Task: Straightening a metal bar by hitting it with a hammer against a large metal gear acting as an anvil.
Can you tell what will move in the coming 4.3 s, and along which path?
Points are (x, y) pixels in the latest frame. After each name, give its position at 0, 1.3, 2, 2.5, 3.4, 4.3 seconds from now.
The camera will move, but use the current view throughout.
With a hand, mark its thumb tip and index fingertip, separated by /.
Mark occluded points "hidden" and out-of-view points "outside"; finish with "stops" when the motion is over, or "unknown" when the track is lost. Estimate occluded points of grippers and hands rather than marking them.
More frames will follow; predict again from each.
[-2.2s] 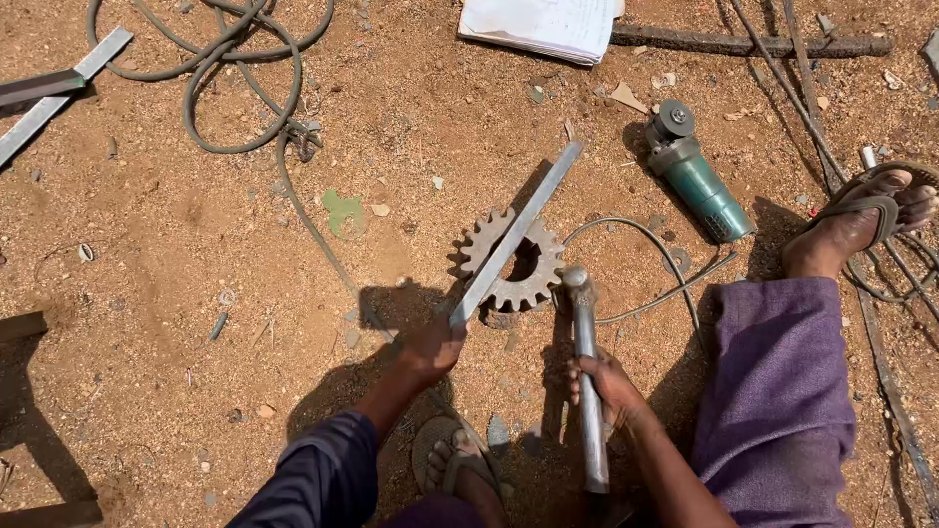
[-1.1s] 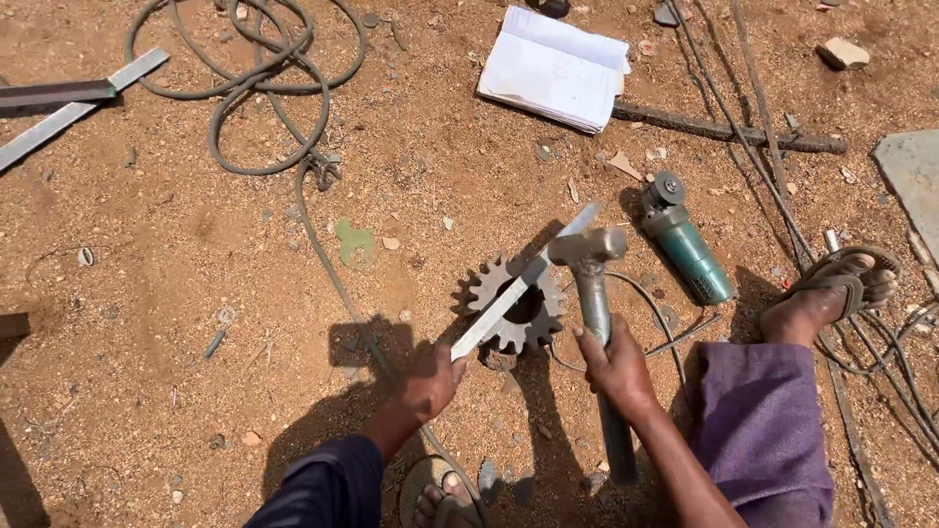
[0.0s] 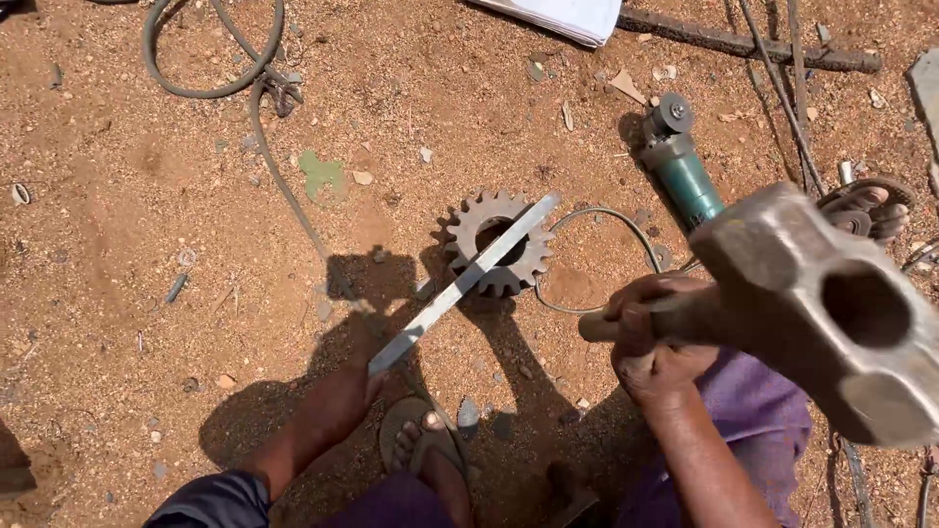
steel hammer with metal handle: (741, 311) (575, 368) hidden hidden outside outside
grey angle iron bar: (374, 370) (452, 299) (633, 371) (677, 358) (675, 365) (608, 355)
left hand: (382, 376)/(365, 373) (461, 322)/(447, 279) (663, 395)/(666, 376) (667, 375)/(708, 404) (707, 431)/(725, 423) (589, 496)/(596, 448)
right hand: (625, 299)/(633, 301) (539, 367)/(560, 356) (647, 275)/(594, 264) (672, 285)/(624, 271) (674, 261)/(624, 255) (640, 247)/(610, 232)

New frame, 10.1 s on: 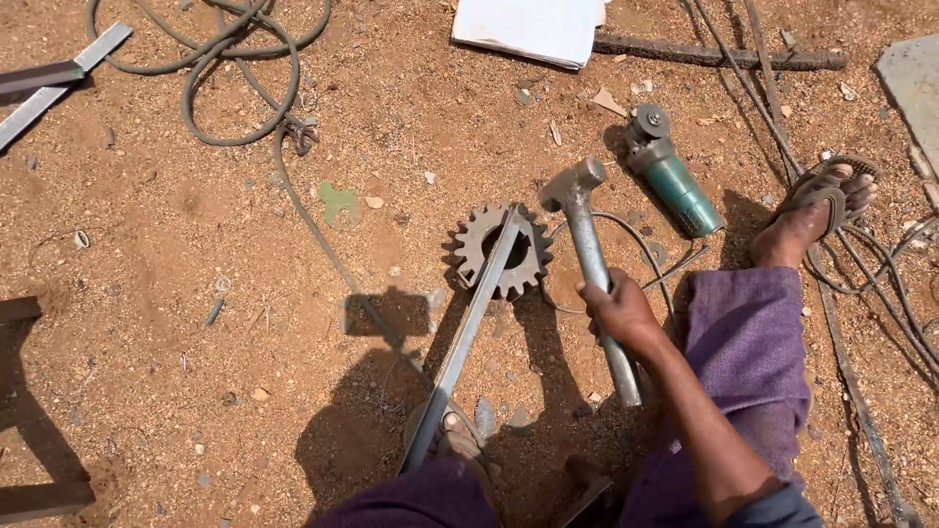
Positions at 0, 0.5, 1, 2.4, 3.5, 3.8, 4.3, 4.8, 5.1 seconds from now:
steel hammer with metal handle: (593, 261) (546, 247) (573, 345) (564, 328) (564, 328) (564, 328) (564, 328) (564, 328) (555, 339)
grey angle iron bar: hidden hidden hidden (561, 266) (561, 269) (583, 281) (410, 273) (400, 220) (357, 241)
right hand: (580, 291)/(594, 285) (556, 284)/(573, 272) (564, 349)/(578, 340) (583, 195)/(518, 218) (554, 217)/(534, 236) (571, 231)/(555, 243) (404, 248)/(402, 250) (586, 250)/(604, 248) (544, 343)/(587, 334)

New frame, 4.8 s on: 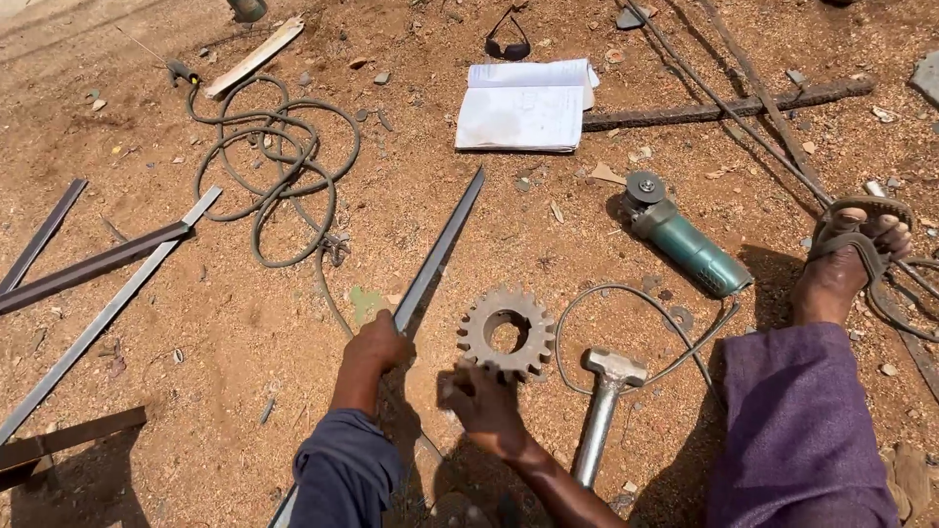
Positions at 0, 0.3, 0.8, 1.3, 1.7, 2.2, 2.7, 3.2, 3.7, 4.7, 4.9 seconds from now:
steel hammer with metal handle: (600, 411) (589, 427) (624, 413) (541, 332) (567, 273) (563, 267) (604, 311) (580, 351) (594, 390) (576, 330) (642, 360)
grey angle iron bar: (393, 329) (350, 356) (447, 373) (440, 372) (409, 382) (382, 410) (352, 427) (320, 449) (366, 412) (348, 439) (412, 423)
left hand: (404, 341)/(385, 328) (371, 367)/(343, 357) (458, 383)/(435, 365) (458, 376)/(436, 358) (414, 394)/(405, 380) (398, 415)/(389, 392) (373, 436)/(360, 417) (334, 446)/(328, 421) (459, 380)/(448, 346) (446, 365)/(440, 372) (501, 361)/(495, 366)
right hand: (594, 329)/(615, 323) (572, 435)/(621, 421) (599, 433)/(610, 411) (543, 356)/(549, 327) (519, 333)/(545, 318) (534, 318)/(559, 302) (577, 332)/(604, 329) (565, 368)/(583, 356) (568, 400)/(592, 398) (533, 371)/(571, 326) (583, 392)/(619, 353)

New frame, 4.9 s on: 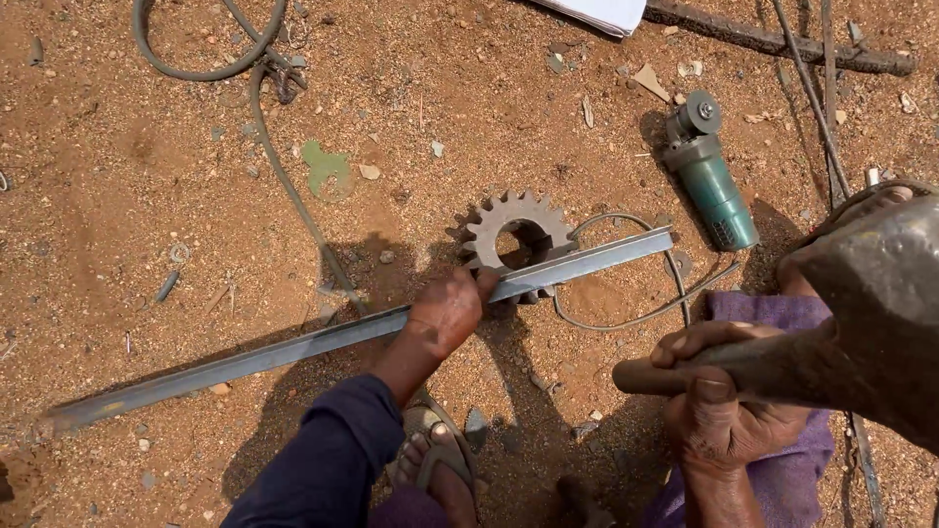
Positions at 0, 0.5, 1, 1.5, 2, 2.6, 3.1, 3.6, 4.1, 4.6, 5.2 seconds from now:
steel hammer with metal handle: (807, 359) (801, 348) (812, 404) (814, 226) (571, 309) outside stops
grey angle iron bar: (367, 329) (336, 347) (312, 349) (275, 375) (287, 351) (473, 268) (412, 213) (397, 223) (404, 221) (415, 217) (342, 197)
left hand: (483, 282)/(470, 284) (437, 279)/(428, 281) (405, 294)/(405, 284) (388, 302)/(376, 338) (384, 293)/(380, 326) (505, 337)/(516, 324) (430, 325)/(445, 340) (411, 328)/(434, 337) (411, 357)/(467, 343) (403, 350)/(478, 326) (375, 350)/(365, 338)
right hand: (707, 372)/(730, 333) (726, 389)/(747, 357) (685, 390)/(712, 334) (698, 285)/(720, 270) (560, 324)/(562, 327) (913, 507)/(761, 424) (528, 422)/(489, 400) (594, 427)/(459, 433) (535, 444)/(479, 395) (558, 450)/(499, 399) (428, 481)/(418, 376)

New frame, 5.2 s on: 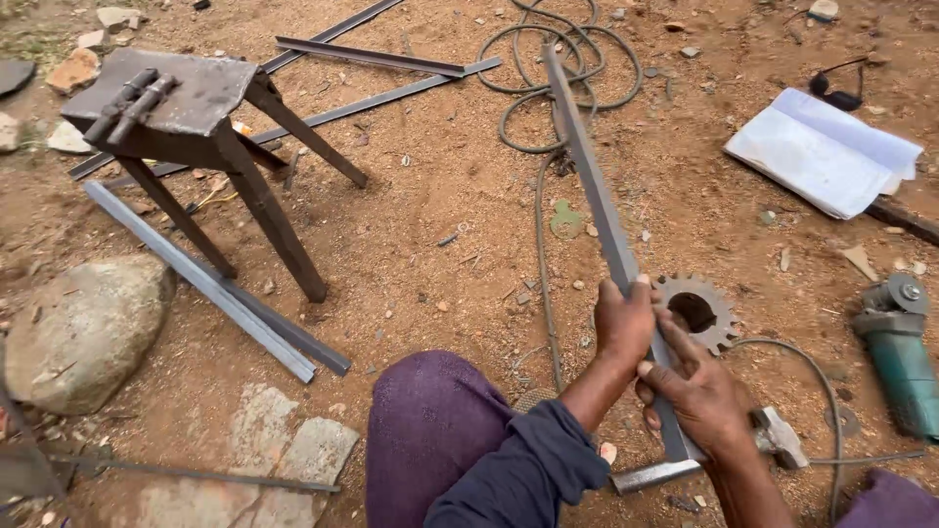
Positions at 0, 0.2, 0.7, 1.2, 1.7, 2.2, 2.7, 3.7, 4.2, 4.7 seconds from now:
grey angle iron bar: (612, 242) (604, 163) (473, 175) stops
grey angle iron bar: (198, 279) (198, 279) (198, 279) (204, 266) (210, 253) (396, 282) (826, 189) (813, 251) (815, 249) (832, 248)
left hand: (646, 280)/(635, 280) (646, 225)/(609, 194) (322, 358)/(311, 366) (305, 352)/(300, 356) (250, 300)/(264, 282) (404, 288)/(401, 252) (765, 340)/(805, 352) (793, 287)/(842, 304) (812, 275)/(850, 299) (825, 260)/(859, 305)
right hand: (645, 363)/(659, 314) (608, 298)/(612, 270) (672, 362)/(678, 349) (699, 396)/(698, 381) (683, 413)/(683, 395) (730, 425)/(727, 408) (850, 234)/(766, 202) (851, 258)/(779, 251) (838, 280)/(793, 270) (838, 298)/(788, 284)

